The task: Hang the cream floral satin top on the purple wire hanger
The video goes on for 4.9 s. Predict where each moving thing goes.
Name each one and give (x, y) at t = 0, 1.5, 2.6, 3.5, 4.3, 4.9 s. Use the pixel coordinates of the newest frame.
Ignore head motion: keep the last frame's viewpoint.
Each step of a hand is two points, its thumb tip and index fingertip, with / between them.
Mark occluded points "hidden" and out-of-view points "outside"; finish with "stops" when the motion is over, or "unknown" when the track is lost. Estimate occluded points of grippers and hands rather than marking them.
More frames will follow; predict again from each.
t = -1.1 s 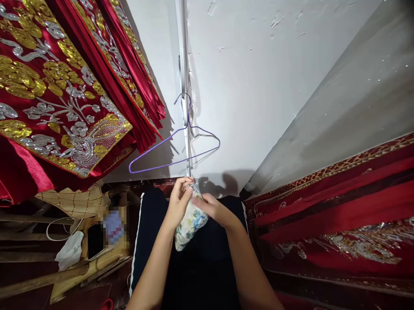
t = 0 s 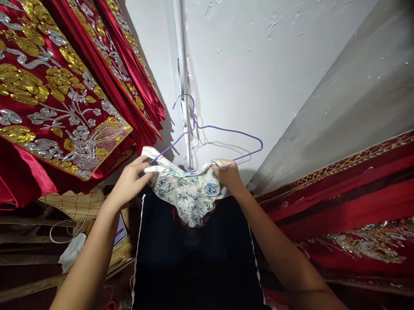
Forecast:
cream floral satin top: (190, 191) (201, 181) (217, 162) (157, 224) (195, 175) (194, 174)
purple wire hanger: (202, 145) (190, 137) (225, 104) (140, 203) (181, 126) (181, 135)
left hand: (154, 172)/(154, 177) (162, 146)/(165, 143) (156, 151)/(156, 147) (137, 212)/(134, 212) (180, 186)/(182, 171) (194, 206)/(197, 213)

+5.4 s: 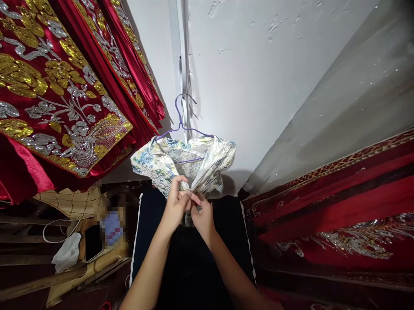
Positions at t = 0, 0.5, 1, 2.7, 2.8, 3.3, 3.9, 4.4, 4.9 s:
cream floral satin top: (186, 167) (191, 175) (188, 178) (188, 199) (185, 201) (186, 206) (197, 197) (185, 196) (186, 200)
left hand: (192, 192)/(187, 183) (194, 148)/(182, 142) (191, 158)/(179, 158) (166, 189)/(164, 182) (168, 194)/(166, 186) (200, 221)/(204, 217) (177, 207)/(172, 215) (147, 200)/(148, 204) (165, 179)/(168, 180)
right hand: (191, 202)/(191, 204) (192, 193)/(194, 195) (194, 153)/(193, 156) (216, 186)/(216, 183) (208, 188)/(207, 188) (192, 183)/(192, 196) (211, 170)/(203, 164) (214, 171)/(214, 172) (206, 174)/(206, 177)

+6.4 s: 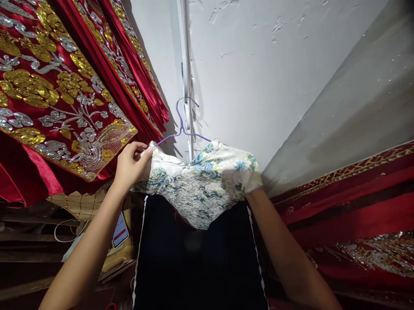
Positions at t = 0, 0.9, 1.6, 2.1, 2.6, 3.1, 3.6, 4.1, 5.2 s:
cream floral satin top: (199, 181) (195, 246) (181, 244) (191, 201) (196, 177) (200, 176) (193, 170) (201, 175) (202, 180)
purple wire hanger: (184, 138) (167, 199) (165, 229) (182, 173) (192, 143) (194, 137) stops
left hand: (152, 151)/(150, 150) (182, 189)/(181, 189) (194, 226)/(201, 197) (144, 174)/(143, 172) (195, 194)/(196, 189) (204, 210)/(200, 220) (204, 202)/(204, 190) (199, 152)/(187, 145) (196, 172)/(186, 170)
right hand: (242, 161)/(227, 164) (202, 179)/(192, 168) (210, 171)/(212, 179) unknown

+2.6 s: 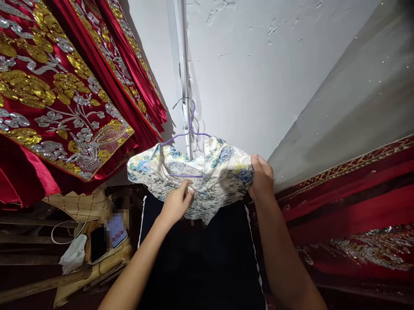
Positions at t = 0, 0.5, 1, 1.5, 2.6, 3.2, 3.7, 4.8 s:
cream floral satin top: (194, 177) (198, 175) (191, 169) (199, 174) (200, 179) (218, 183) (196, 192) (215, 206)
left hand: (193, 193)/(194, 188) (202, 208)/(198, 218) (202, 201)/(202, 189) (196, 151)/(185, 144) (194, 171)/(184, 169) (183, 154)/(173, 138) (162, 165)/(165, 167) (193, 227)/(189, 232)
right hand: (255, 154)/(250, 162) (251, 168)/(255, 165) (199, 204)/(199, 204) (196, 196)/(200, 201) (205, 147)/(204, 153) (283, 185)/(280, 193) (230, 184)/(233, 181) (212, 189)/(222, 188)

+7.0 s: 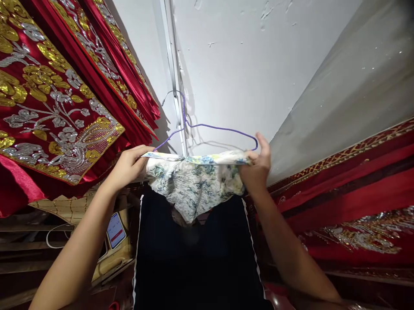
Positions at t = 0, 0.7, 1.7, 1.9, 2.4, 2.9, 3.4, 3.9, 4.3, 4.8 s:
cream floral satin top: (194, 183) (202, 179) (177, 241) (157, 230) (172, 201) (190, 167) (194, 176) (178, 170) (175, 171) (188, 166)
purple wire hanger: (194, 136) (185, 134) (156, 184) (144, 192) (145, 169) (168, 122) (174, 140) (171, 136) stops
left hand: (151, 156)/(160, 153) (149, 152)/(151, 156) (166, 171)/(173, 168) (155, 208)/(160, 203) (138, 162)/(137, 161) (164, 173)/(163, 159) (175, 172)/(172, 175) (181, 191)/(179, 192) (176, 193)/(177, 194) (189, 201)/(191, 203)
right hand: (237, 161)/(244, 140) (250, 144)/(231, 155) (201, 217)/(193, 212) (206, 179)/(204, 162) (207, 163)/(216, 178) (238, 116)/(238, 134) (246, 142)/(241, 152) (188, 185)/(189, 198) (187, 189)/(193, 203) (186, 187)/(187, 199)

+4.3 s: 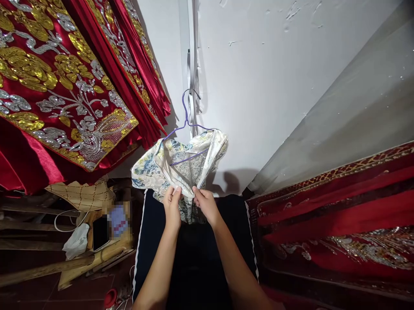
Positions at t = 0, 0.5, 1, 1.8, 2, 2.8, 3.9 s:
cream floral satin top: (183, 168) (195, 164) (191, 170) (183, 164) (197, 167) (200, 214) (182, 186)
left hand: (183, 189)/(183, 190) (194, 199)/(195, 201) (190, 186)/(189, 187) unknown
right hand: (193, 186)/(198, 201) (193, 184)/(193, 196) (195, 136)/(192, 146) (189, 171)/(188, 179) (192, 177)/(191, 186) (195, 191)/(194, 197) (205, 165)/(213, 170)

